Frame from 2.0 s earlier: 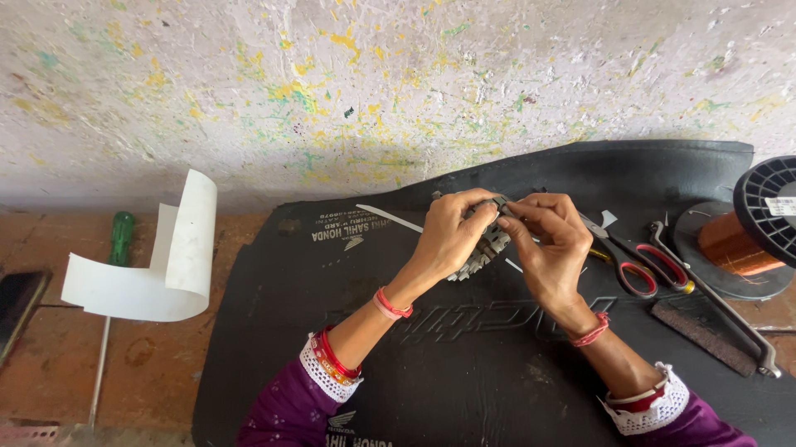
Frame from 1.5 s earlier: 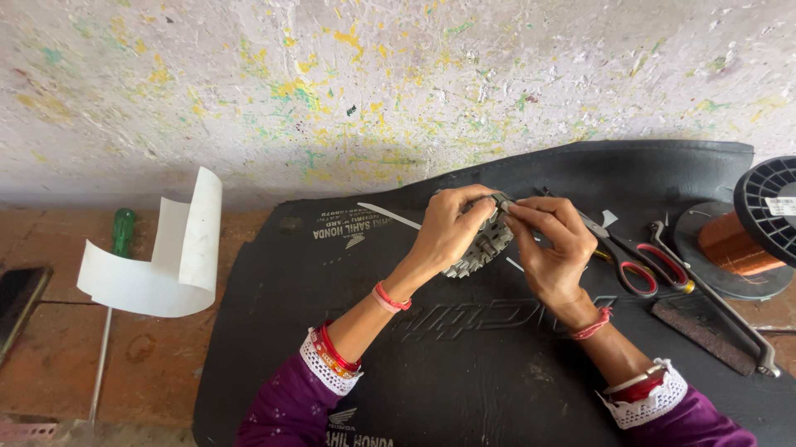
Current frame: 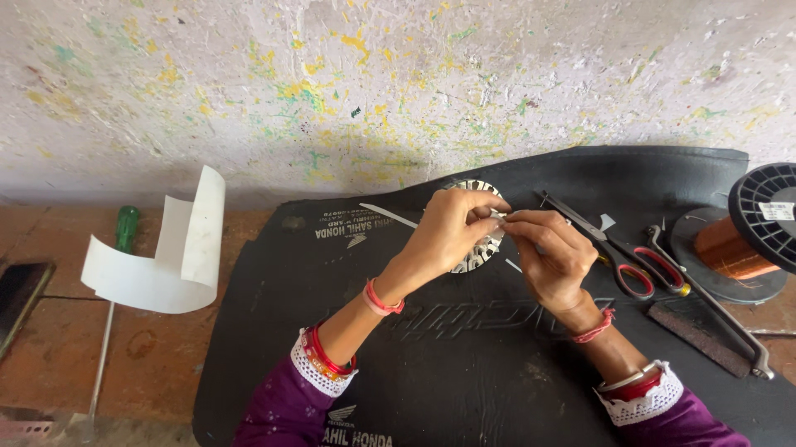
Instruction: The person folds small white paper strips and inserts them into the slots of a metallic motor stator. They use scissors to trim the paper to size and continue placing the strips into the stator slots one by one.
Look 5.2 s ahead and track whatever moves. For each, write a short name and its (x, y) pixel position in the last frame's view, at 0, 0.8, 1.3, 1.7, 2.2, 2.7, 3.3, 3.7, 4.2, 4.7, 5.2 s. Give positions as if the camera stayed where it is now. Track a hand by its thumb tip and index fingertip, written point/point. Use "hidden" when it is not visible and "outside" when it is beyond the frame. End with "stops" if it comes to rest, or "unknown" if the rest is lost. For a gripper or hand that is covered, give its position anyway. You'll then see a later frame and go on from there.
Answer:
scissors with black and red handles: (618, 252) (610, 252) (609, 268) (563, 243) (516, 240) (524, 249) (526, 255) (531, 258) stops
small white paper piece: (498, 216) (498, 211) (497, 205) (499, 196) (492, 189) (507, 202) (511, 207) (516, 210) stops
left hand: (498, 223)/(507, 212) (499, 210)/(499, 204) (496, 204)/(495, 198) (500, 192)/(498, 189) (486, 189)/(488, 183) (501, 202)/(499, 198) (504, 207)/(505, 201) (510, 210)/(511, 202) stops
right hand: (510, 226)/(509, 224) (626, 279)/(637, 255) (611, 291)/(626, 290) (540, 277)/(549, 258) (492, 280)/(522, 249) (496, 292)/(533, 262) (499, 301)/(527, 266) (502, 304)/(529, 274) (507, 309)/(533, 288) (506, 310)/(535, 293) (500, 300)/(531, 289)

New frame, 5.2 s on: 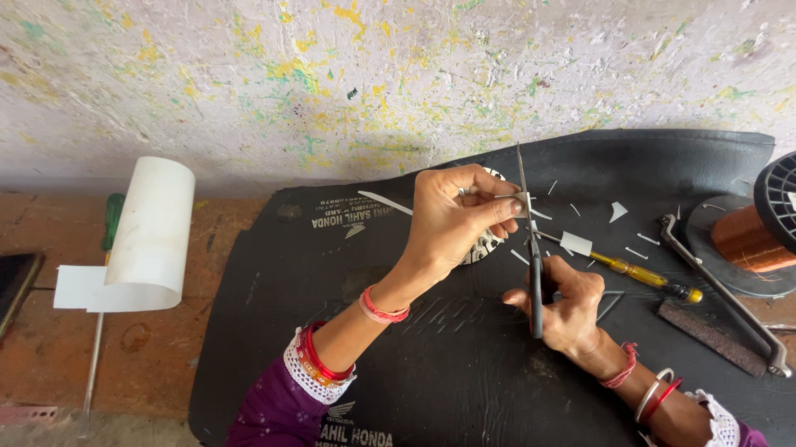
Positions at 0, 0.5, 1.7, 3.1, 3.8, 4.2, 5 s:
scissors with black and red handles: (534, 252) (540, 256) (575, 207) (607, 240) stops
small white paper piece: (519, 202) (528, 220) (504, 196) (554, 227) (551, 238) (544, 234) (493, 171)
left hand: (513, 203)/(514, 196) (527, 220)/(526, 217) (501, 191)/(504, 185) (543, 245)/(553, 228) (546, 244)/(548, 244) (539, 238)/(540, 239) (451, 143)/(451, 130)
right hand: (501, 294)/(534, 282) (506, 302)/(538, 281) (577, 238)/(602, 209) (566, 238)/(570, 227) (559, 245)/(563, 240) (554, 241)/(559, 218) (502, 175)/(497, 168)

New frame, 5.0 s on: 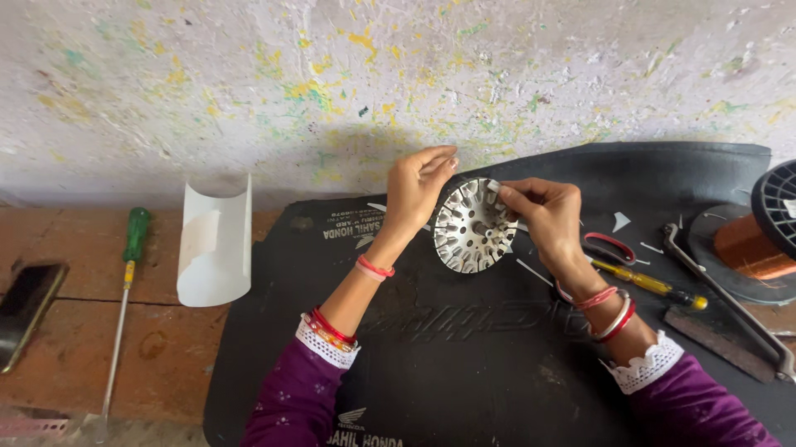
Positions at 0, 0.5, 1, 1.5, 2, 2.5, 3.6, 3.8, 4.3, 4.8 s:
small white paper piece: (494, 186) (495, 193) (498, 195) (500, 195) (504, 197) (503, 199) (505, 206) (507, 206) (504, 202) (501, 202)
left hand: (455, 160)/(454, 149) (476, 183)/(489, 194) (484, 189)/(497, 193) (488, 193)/(502, 196) (495, 194)/(507, 198) (496, 196)/(506, 201) (491, 200)/(507, 203) (490, 202)/(503, 199) stops
right hand: (502, 190)/(498, 184) (505, 195)/(503, 194) (511, 197)/(507, 198) (509, 199)/(509, 200) (516, 199)/(513, 207) (515, 200)/(514, 211) (494, 222)/(521, 191) (495, 221)/(523, 190) (501, 216)/(517, 202) (508, 210)/(511, 204)

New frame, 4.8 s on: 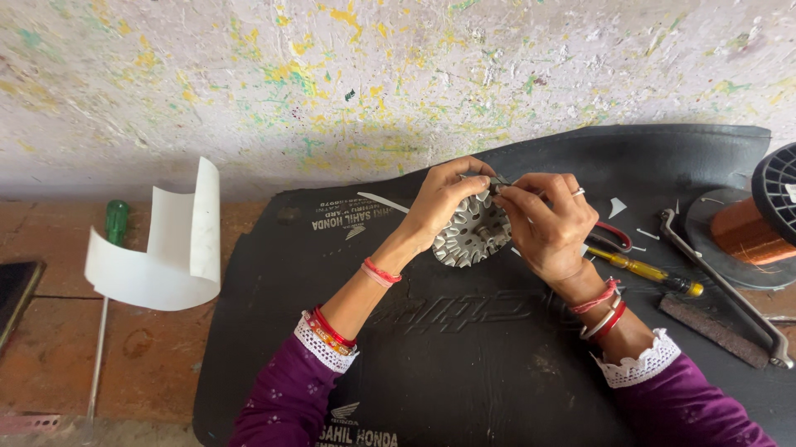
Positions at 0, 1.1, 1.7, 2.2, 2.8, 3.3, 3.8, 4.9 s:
round slotted metal stator: (473, 223) (470, 222) (469, 222) (464, 218) (463, 218) (462, 218) stops
small white paper piece: (579, 248) (579, 248) (579, 248) (579, 248) (579, 248) (579, 248) (579, 248) (556, 242)
left hand: (485, 183)/(494, 181) (473, 181)/(485, 182) (474, 178)/(484, 179) (475, 192)/(473, 161) (469, 183)/(468, 172) (452, 172)/(456, 181) (452, 185)/(453, 176) (470, 182)/(464, 150)
right hand: (503, 195)/(505, 188) (495, 198)/(504, 180) (502, 199)/(498, 170) (505, 191)/(496, 166) (506, 190)/(492, 172) (504, 191)/(489, 175) (504, 192)/(491, 174) (557, 244)/(549, 223)

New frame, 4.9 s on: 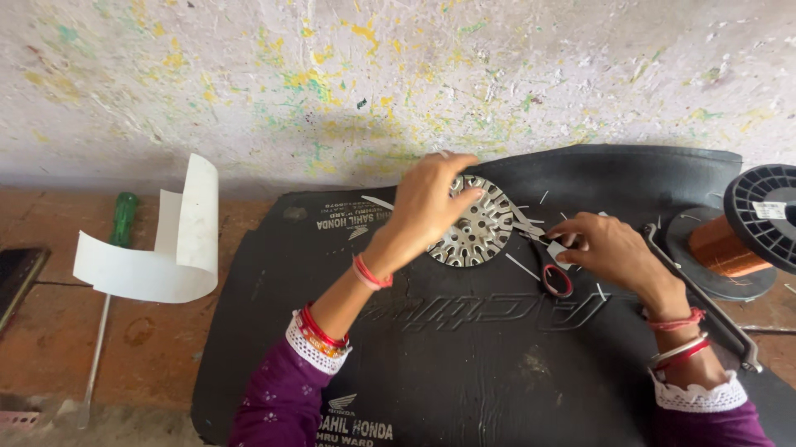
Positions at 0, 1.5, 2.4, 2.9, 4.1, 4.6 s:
small white paper piece: (560, 253) (488, 279) (478, 274) (481, 277) (477, 287) (477, 286)
left hand: (479, 192)/(474, 160) (480, 277)/(479, 273) (475, 287)/(471, 285) (475, 285)/(471, 287) (476, 282)/(474, 275) (471, 283)/(469, 280)
right hand: (559, 256)/(552, 235) (507, 269)/(503, 254) (493, 288)/(494, 281) (491, 289)/(497, 282) (492, 285)/(491, 275) (489, 282)/(487, 274)

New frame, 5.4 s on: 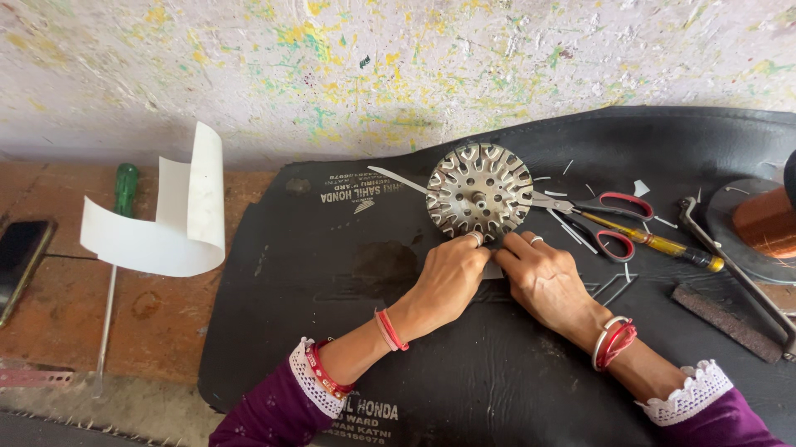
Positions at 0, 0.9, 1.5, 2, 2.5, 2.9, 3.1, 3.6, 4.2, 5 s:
left hand: (478, 264)/(478, 267) (484, 268)/(481, 252) (485, 258)/(484, 255) (484, 258)/(482, 255) (490, 271)/(485, 254) (489, 271)/(483, 262) (489, 270)/(483, 264) (480, 265)/(479, 269) (483, 267)/(478, 272) (479, 273)/(470, 281)
right hand: (516, 270)/(505, 260) (498, 263)/(495, 245) (504, 261)/(499, 251) (500, 265)/(497, 252) (502, 266)/(498, 251) (501, 266)/(495, 249) (501, 266)/(497, 252) (503, 266)/(499, 258) (514, 275)/(503, 267) (509, 274)/(499, 256)

